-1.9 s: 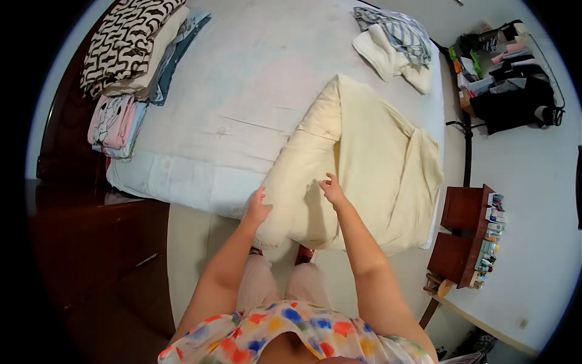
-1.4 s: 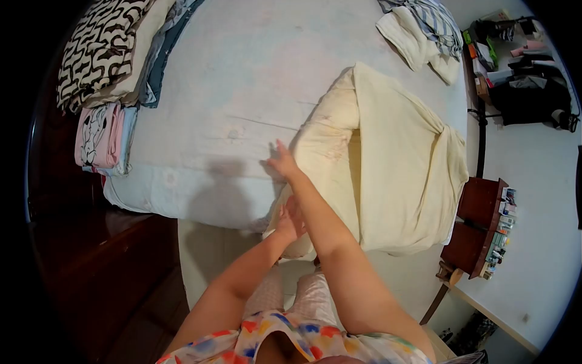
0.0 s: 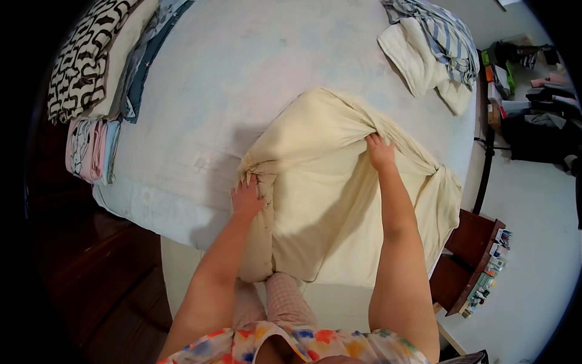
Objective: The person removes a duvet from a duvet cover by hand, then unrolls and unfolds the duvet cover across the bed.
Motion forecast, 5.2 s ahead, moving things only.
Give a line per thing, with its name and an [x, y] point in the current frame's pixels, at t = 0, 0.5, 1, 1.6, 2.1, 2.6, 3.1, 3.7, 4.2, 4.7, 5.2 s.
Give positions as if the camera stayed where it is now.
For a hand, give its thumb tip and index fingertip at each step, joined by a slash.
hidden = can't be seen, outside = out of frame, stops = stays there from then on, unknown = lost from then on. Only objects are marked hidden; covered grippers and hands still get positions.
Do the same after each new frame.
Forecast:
pale yellow duvet cover: [344, 191] [338, 186] [322, 191] [288, 162] [301, 146] [280, 134] [301, 118] [267, 117] [253, 114] [256, 150] [225, 181]
left hand: [261, 199]/[252, 175] [263, 225]/[241, 201] [245, 248]/[236, 235] [188, 176]/[184, 166] [201, 181]/[210, 154] [203, 173]/[213, 150] [202, 171]/[211, 149] [210, 174]/[208, 147] [213, 171]/[210, 145] [193, 163]/[197, 143] [166, 217]/[156, 196]
right hand: [366, 148]/[365, 138] [318, 123]/[341, 123] [316, 98]/[335, 90] [282, 23]/[307, 6] [248, 90]/[253, 77] [301, 60]/[320, 51] [251, 63]/[275, 64] [216, 80]/[241, 67] [191, 91]/[203, 69] [194, 190]/[202, 185] [155, 224]/[162, 211]

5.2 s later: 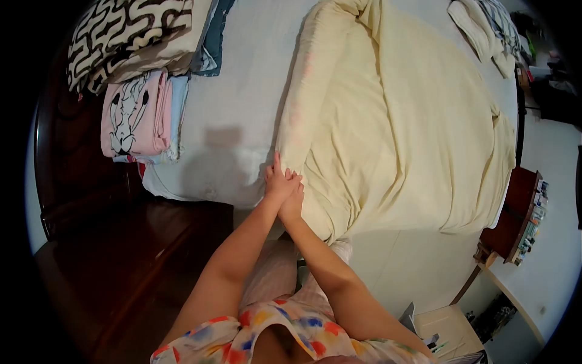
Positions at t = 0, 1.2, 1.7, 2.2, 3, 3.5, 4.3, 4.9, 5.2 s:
pale yellow duvet cover: [387, 123] [356, 143] [345, 133] [341, 130] [332, 123] [340, 109] [367, 68] [318, 64] [319, 61]
left hand: [298, 176]/[273, 154] [257, 186]/[250, 175] [233, 176]/[228, 169] [256, 186]/[239, 172] [188, 170]/[186, 165] [195, 142]/[194, 129] [248, 135]/[246, 111] stops
right hand: [277, 190]/[289, 170] [314, 191]/[319, 163] [318, 181]/[324, 148] [321, 179]/[325, 147] [324, 178]/[327, 148] [321, 180]/[326, 149] [282, 15]/[291, 15] [294, 14]/[294, 12] [301, 1]/outside

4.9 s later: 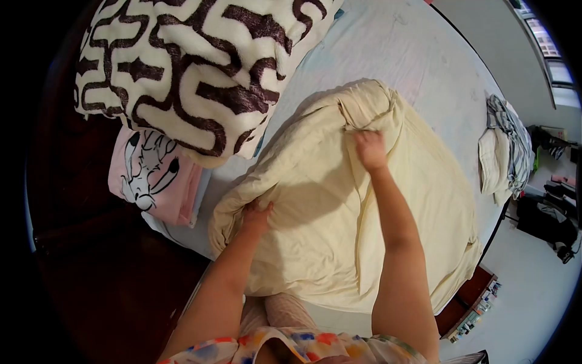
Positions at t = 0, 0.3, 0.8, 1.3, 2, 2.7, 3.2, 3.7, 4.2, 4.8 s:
pale yellow duvet cover: [355, 205] [357, 203] [361, 203] [367, 205] [400, 271] [457, 315] outside outside outside outside
left hand: [269, 225]/[271, 202] [271, 228]/[271, 202] [270, 227]/[272, 202] [268, 225]/[270, 202] [398, 156]/[386, 119] [426, 221]/[410, 196] [430, 350]/[460, 317] outside outside outside
right hand: [358, 139]/[358, 136] [373, 130]/[374, 128] [384, 134]/[395, 130] [381, 112]/[392, 113] [439, 140]/[438, 116] [464, 253]/[450, 237] [460, 351]/[478, 309] outside unknown

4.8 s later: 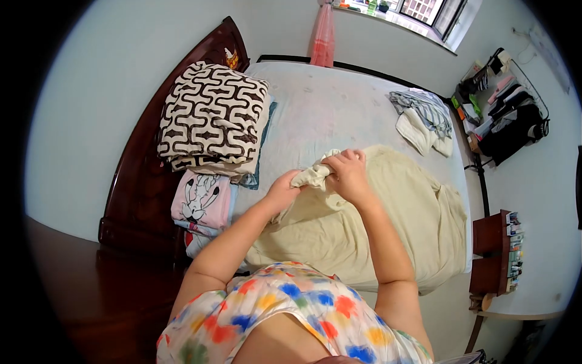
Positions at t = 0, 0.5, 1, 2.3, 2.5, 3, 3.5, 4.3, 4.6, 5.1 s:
pale yellow duvet cover: [355, 223] [341, 202] [333, 189] [311, 174] [293, 195] [294, 198] [300, 213] [302, 227] [303, 228] [307, 228]
left hand: [303, 188]/[306, 173] [293, 183]/[286, 162] [264, 186]/[262, 181] [261, 171]/[255, 167] [252, 184]/[243, 178] [266, 220]/[252, 210] [240, 232]/[239, 229] [246, 232]/[241, 228] [261, 270]/[251, 267] [277, 267]/[266, 268]
right hand: [333, 172]/[328, 163] [354, 87]/[353, 85] [370, 78]/[370, 77] [258, 160]/[262, 166] [261, 157]/[263, 161] [267, 141]/[264, 141] [273, 153]/[274, 148] [268, 258]/[274, 241] [259, 267]/[253, 260] [286, 276]/[285, 276]

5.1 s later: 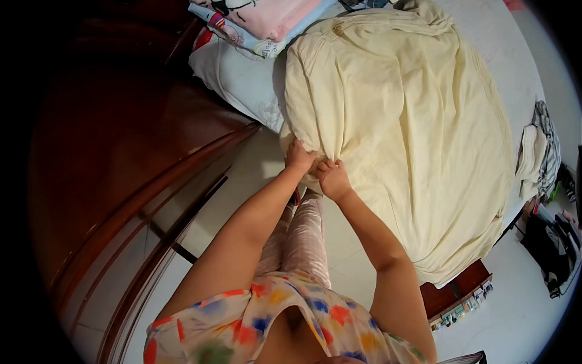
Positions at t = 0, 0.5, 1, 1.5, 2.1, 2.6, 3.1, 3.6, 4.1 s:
pale yellow duvet cover: [400, 136] [411, 149] [425, 195] [441, 300] [430, 319] [429, 335] outside [410, 362] outside
left hand: [316, 151]/[299, 140] [271, 153]/[287, 151] [281, 167]/[301, 162] [326, 288]/[324, 270] [287, 295]/[304, 276] [290, 320]/[304, 296] [294, 346]/[290, 326] [268, 354]/[277, 337] [266, 357]/[266, 339]
right hand: [322, 177]/[320, 175] [356, 189]/[356, 182] [319, 245]/[319, 227] [315, 308]/[320, 306] [357, 322]/[366, 314] [332, 332]/[349, 316] outside [307, 332]/[316, 317] [307, 341]/[307, 326]

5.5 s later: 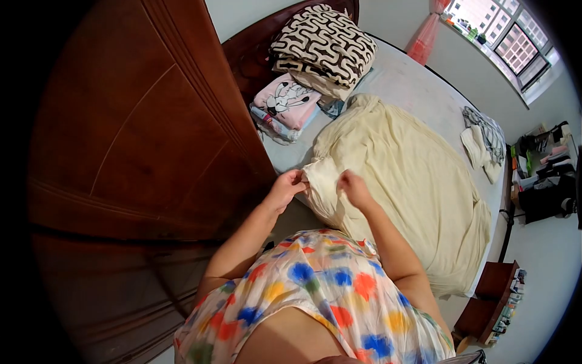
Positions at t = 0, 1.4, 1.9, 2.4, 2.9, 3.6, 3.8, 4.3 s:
pale yellow duvet cover: [400, 189] [398, 186] [396, 184] [403, 180] [408, 174] [382, 170] [376, 176] [364, 188]
left hand: [308, 183]/[310, 177] [305, 174]/[306, 174] [308, 186]/[308, 185] [311, 182]/[309, 183] [317, 178]/[313, 174] [253, 253]/[251, 246] [270, 258]/[270, 251] [277, 272]/[279, 266]
right hand: [341, 182]/[341, 180] [317, 185]/[323, 176] [316, 188]/[319, 180] [330, 180]/[339, 179] [331, 178]/[335, 179] [309, 189]/[307, 197] [296, 189]/[303, 203] [310, 190]/[310, 191]

